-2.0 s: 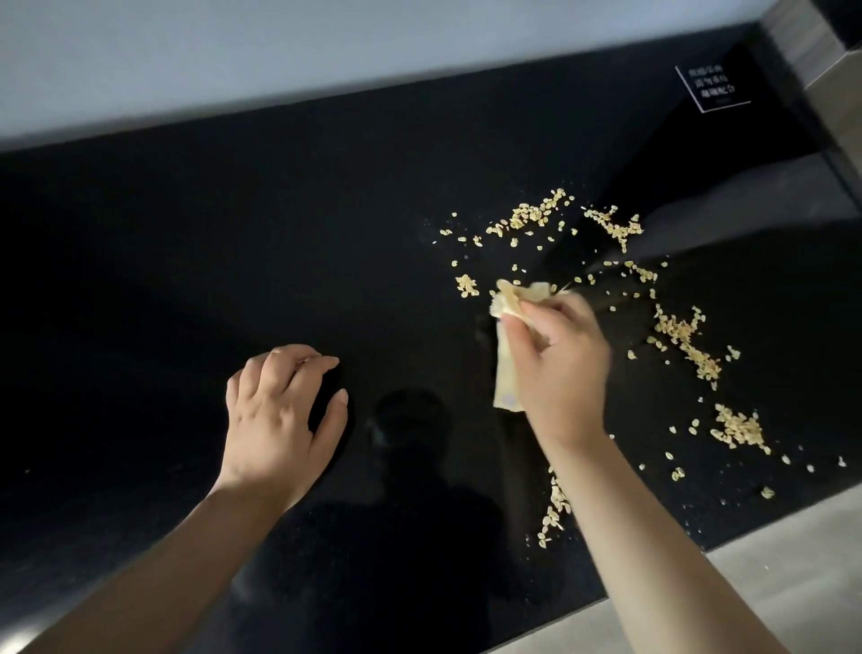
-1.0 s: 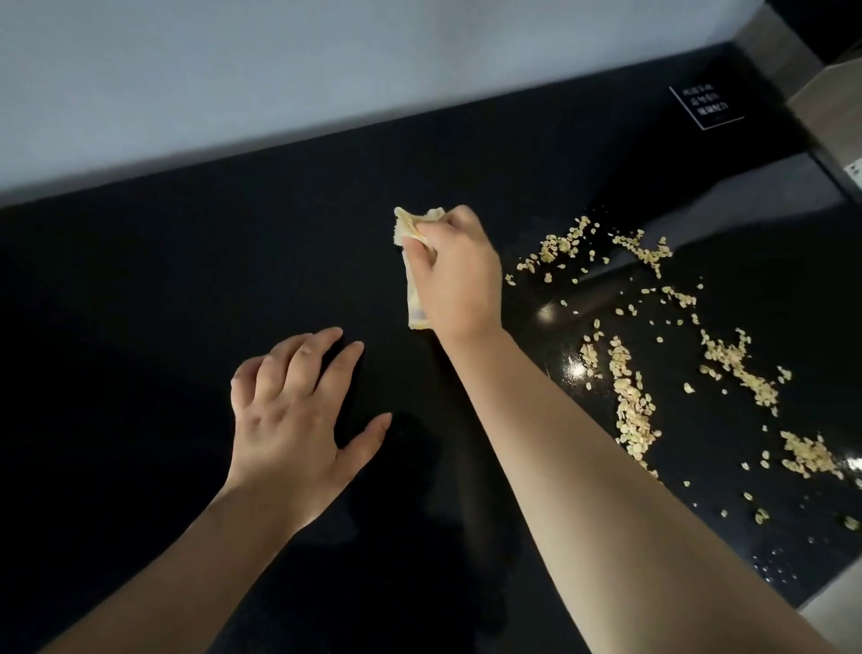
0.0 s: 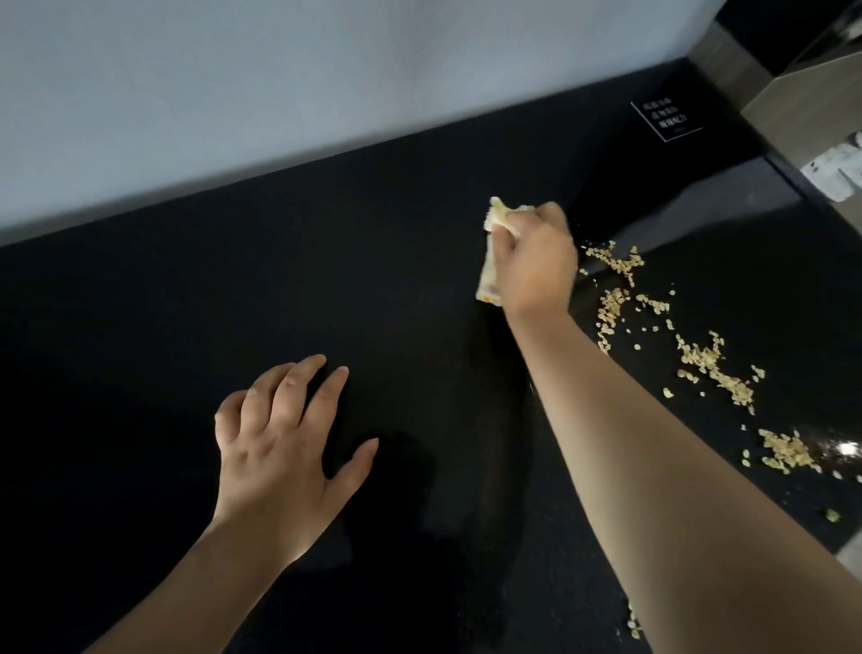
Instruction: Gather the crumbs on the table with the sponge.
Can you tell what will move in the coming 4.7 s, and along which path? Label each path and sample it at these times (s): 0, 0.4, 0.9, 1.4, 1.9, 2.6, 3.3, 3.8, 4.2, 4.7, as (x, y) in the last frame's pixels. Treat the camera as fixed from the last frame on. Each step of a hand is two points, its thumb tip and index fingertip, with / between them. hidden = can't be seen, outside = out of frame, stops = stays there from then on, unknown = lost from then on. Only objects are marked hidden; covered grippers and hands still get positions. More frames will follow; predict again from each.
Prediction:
pale yellow sponge cloth: (494, 248) (597, 337) (638, 226) (561, 210) (625, 235) (548, 223) (615, 213) (682, 339) (631, 194) (621, 354)
oat crumbs: (680, 344) (616, 437) (582, 401) (582, 401) (582, 401) (582, 401) (582, 401) (603, 420) (643, 426) (606, 417)
left hand: (370, 441)/(332, 383) (367, 438)/(328, 389) (491, 339)/(449, 309) (518, 310)/(462, 286) (530, 314)/(472, 289) (516, 317)/(462, 292) (521, 315)/(468, 283) (518, 324)/(466, 288) (530, 325)/(481, 287) (521, 319)/(468, 284)
right hand: (503, 221)/(508, 218) (608, 304)/(613, 297) (635, 196)/(630, 184) (568, 212)/(557, 202) (626, 221)/(613, 222) (558, 224)/(548, 224) (623, 213)/(612, 207) (687, 336)/(675, 340) (634, 183)/(633, 199) (633, 357)/(619, 359)

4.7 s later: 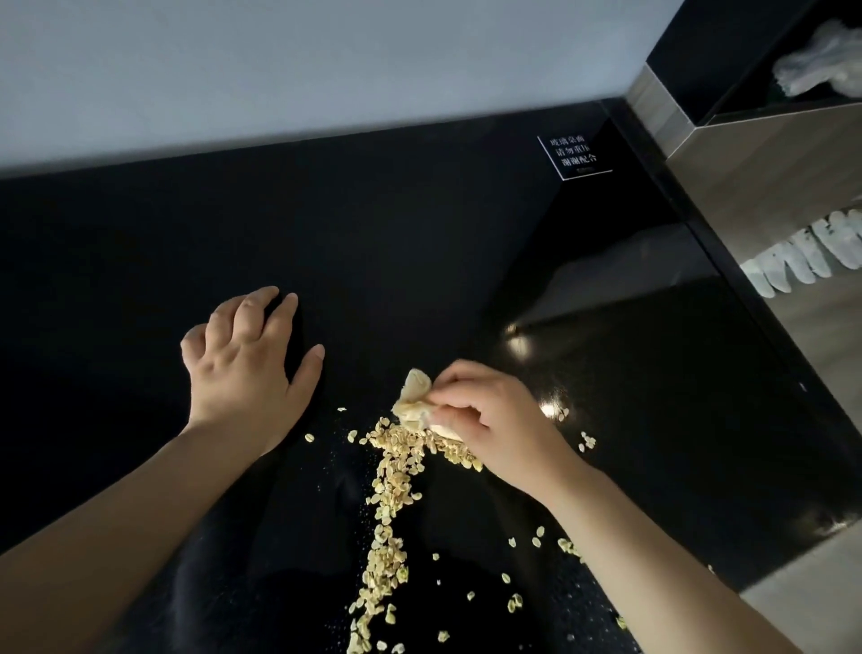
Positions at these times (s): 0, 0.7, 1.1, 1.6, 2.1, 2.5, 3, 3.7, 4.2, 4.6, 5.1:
pale yellow sponge cloth: (418, 405) (498, 232) (447, 407) (540, 392) (704, 492) (620, 529) (712, 535) (613, 385) (594, 237) (439, 404) (566, 411)
oat crumbs: (401, 472) (430, 485) (401, 467) (432, 484) (432, 484) (458, 493) (439, 513) (439, 513) (439, 513) (429, 481) (406, 552)
left hand: (319, 350)/(288, 304) (335, 360)/(308, 317) (343, 361)/(314, 317) (394, 437)/(370, 369) (444, 498)/(424, 404) (485, 527)/(462, 420) (485, 567)/(464, 447) (575, 471)/(504, 387) (470, 483)/(394, 417) (389, 512)/(312, 451) outside/(248, 553)
right hand: (428, 410)/(416, 410) (503, 232)/(499, 238) (458, 408)/(444, 406) (549, 401)/(538, 385) (719, 491)/(710, 472) (631, 542)/(624, 517) (732, 527)/(722, 505) (618, 400)/(611, 382) (608, 233)/(599, 237) (447, 415)/(436, 401) (574, 421)/(569, 406)

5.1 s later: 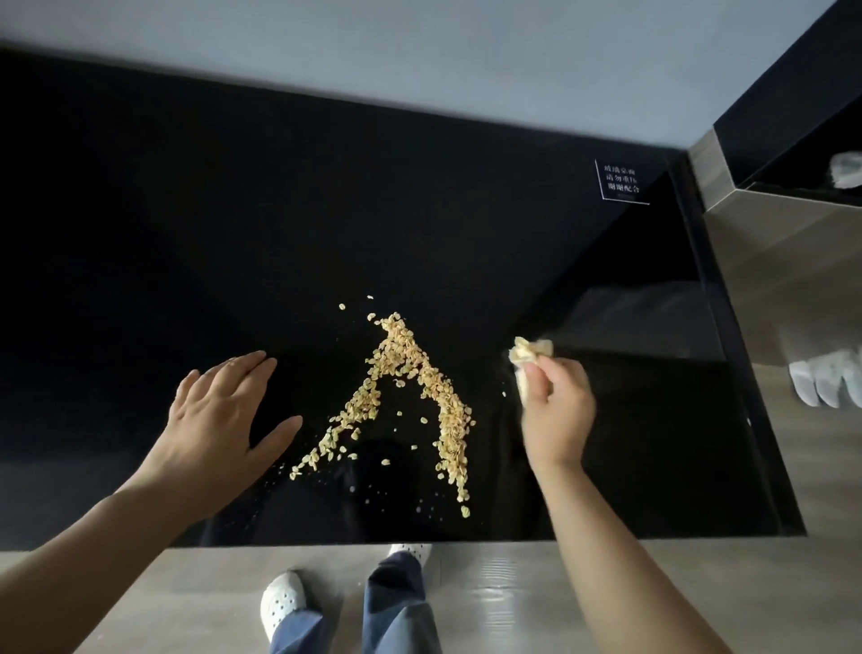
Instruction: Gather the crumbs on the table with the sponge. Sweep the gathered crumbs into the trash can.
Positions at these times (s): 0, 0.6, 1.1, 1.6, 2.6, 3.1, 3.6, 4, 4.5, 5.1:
pale yellow sponge cloth: (524, 361) (488, 498) outside outside (465, 636) (433, 603) (431, 606) (444, 627) (432, 645) outside
black square trash can: hidden hidden (418, 468) (418, 468) (418, 468) (422, 454) (411, 481) (404, 523) (385, 579) outside
left hand: (298, 419)/(271, 360) (225, 522)/(213, 449) outside/(240, 556) outside (386, 531)/(377, 543) (397, 478)/(381, 485) (375, 515)/(374, 523) (371, 540)/(364, 548) (330, 578)/(336, 579) outside
right hand: (527, 369)/(528, 360) (499, 487)/(504, 469) outside outside (474, 624)/(469, 615) (439, 592)/(434, 588) (439, 592)/(435, 589) (451, 615)/(445, 607) (441, 632)/(435, 624) outside

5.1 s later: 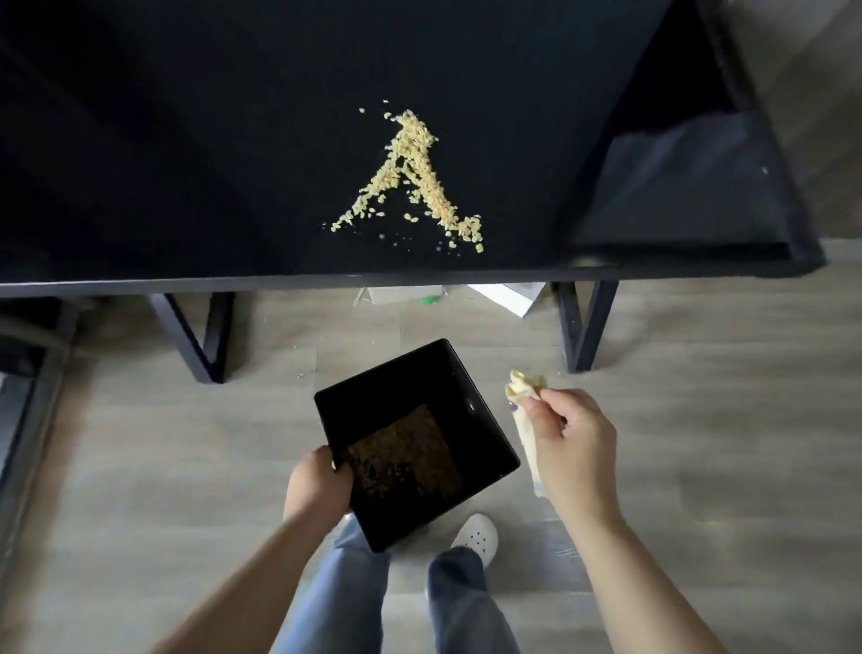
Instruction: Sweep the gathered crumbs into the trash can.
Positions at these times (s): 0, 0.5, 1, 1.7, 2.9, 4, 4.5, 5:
pale yellow sponge cloth: (524, 423) (487, 402) (521, 246) (403, 256) (371, 201) (363, 82) (302, 189) (338, 188)
black square trash can: (415, 442) (338, 482) (337, 416) (398, 347) (373, 324) (339, 312) (331, 306) (325, 336)
oat crumbs: (411, 169) (411, 169) (411, 169) (380, 153) (368, 160) (376, 186) (342, 244) hidden
left hand: (338, 465)/(343, 470) (263, 512)/(270, 523) (261, 475)/(272, 484) (339, 439)/(345, 448) (317, 424)/(327, 430) (291, 409)/(303, 416) (283, 410)/(294, 414) (275, 439)/(287, 444)
right hand: (529, 398)/(526, 391) (488, 362)/(479, 373) (517, 215)/(514, 217) (411, 252)/(405, 251) (378, 204)/(371, 204) (363, 75)/(365, 83) (310, 191)/(307, 194) (325, 170)/(336, 185)

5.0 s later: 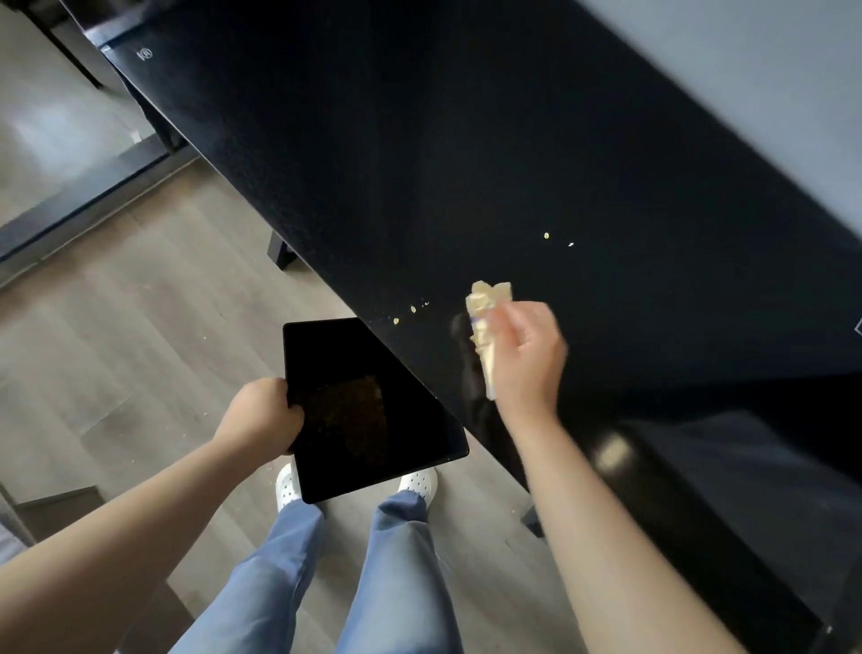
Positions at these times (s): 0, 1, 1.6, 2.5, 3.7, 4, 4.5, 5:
pale yellow sponge cloth: (482, 326) (412, 266) (486, 400) (350, 295) (333, 330) (292, 378) (361, 443) (401, 501)
black square trash can: (366, 411) (371, 385) (352, 414) (285, 395) (267, 394) (249, 379) (284, 393) (353, 445)
left hand: (279, 411)/(282, 419) (289, 391)/(295, 398) (263, 413)/(265, 421) (225, 394)/(225, 403) (197, 397)/(201, 405) (192, 389)/(196, 396) (234, 399)/(239, 405) (310, 441)/(312, 449)
right hand: (488, 309)/(484, 321) (414, 279)/(409, 272) (495, 395)/(494, 387) (351, 303)/(356, 294) (337, 304)/(333, 310) (293, 364)/(293, 367) (371, 422)/(370, 424) (412, 482)/(406, 486)

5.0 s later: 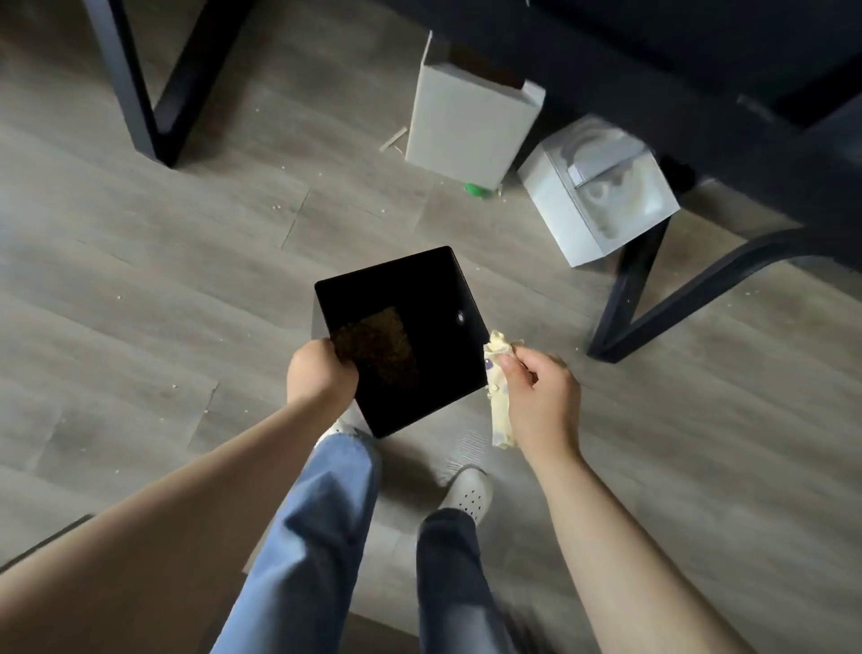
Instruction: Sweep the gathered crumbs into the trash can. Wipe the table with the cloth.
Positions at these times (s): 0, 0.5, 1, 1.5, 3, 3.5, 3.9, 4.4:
pale yellow sponge cloth: (498, 387) (528, 409) (528, 394) (537, 401) hidden hidden outside outside
black square trash can: (401, 340) (471, 322) (488, 283) (493, 286) (493, 286) hidden hidden hidden
left hand: (335, 363)/(343, 371) (416, 345)/(421, 347) (446, 307)/(439, 300) (462, 349)/(458, 327) unknown
right hand: (504, 358)/(498, 366) (535, 386)/(530, 393) (538, 373)/(535, 370) (546, 380)/(541, 377) unknown

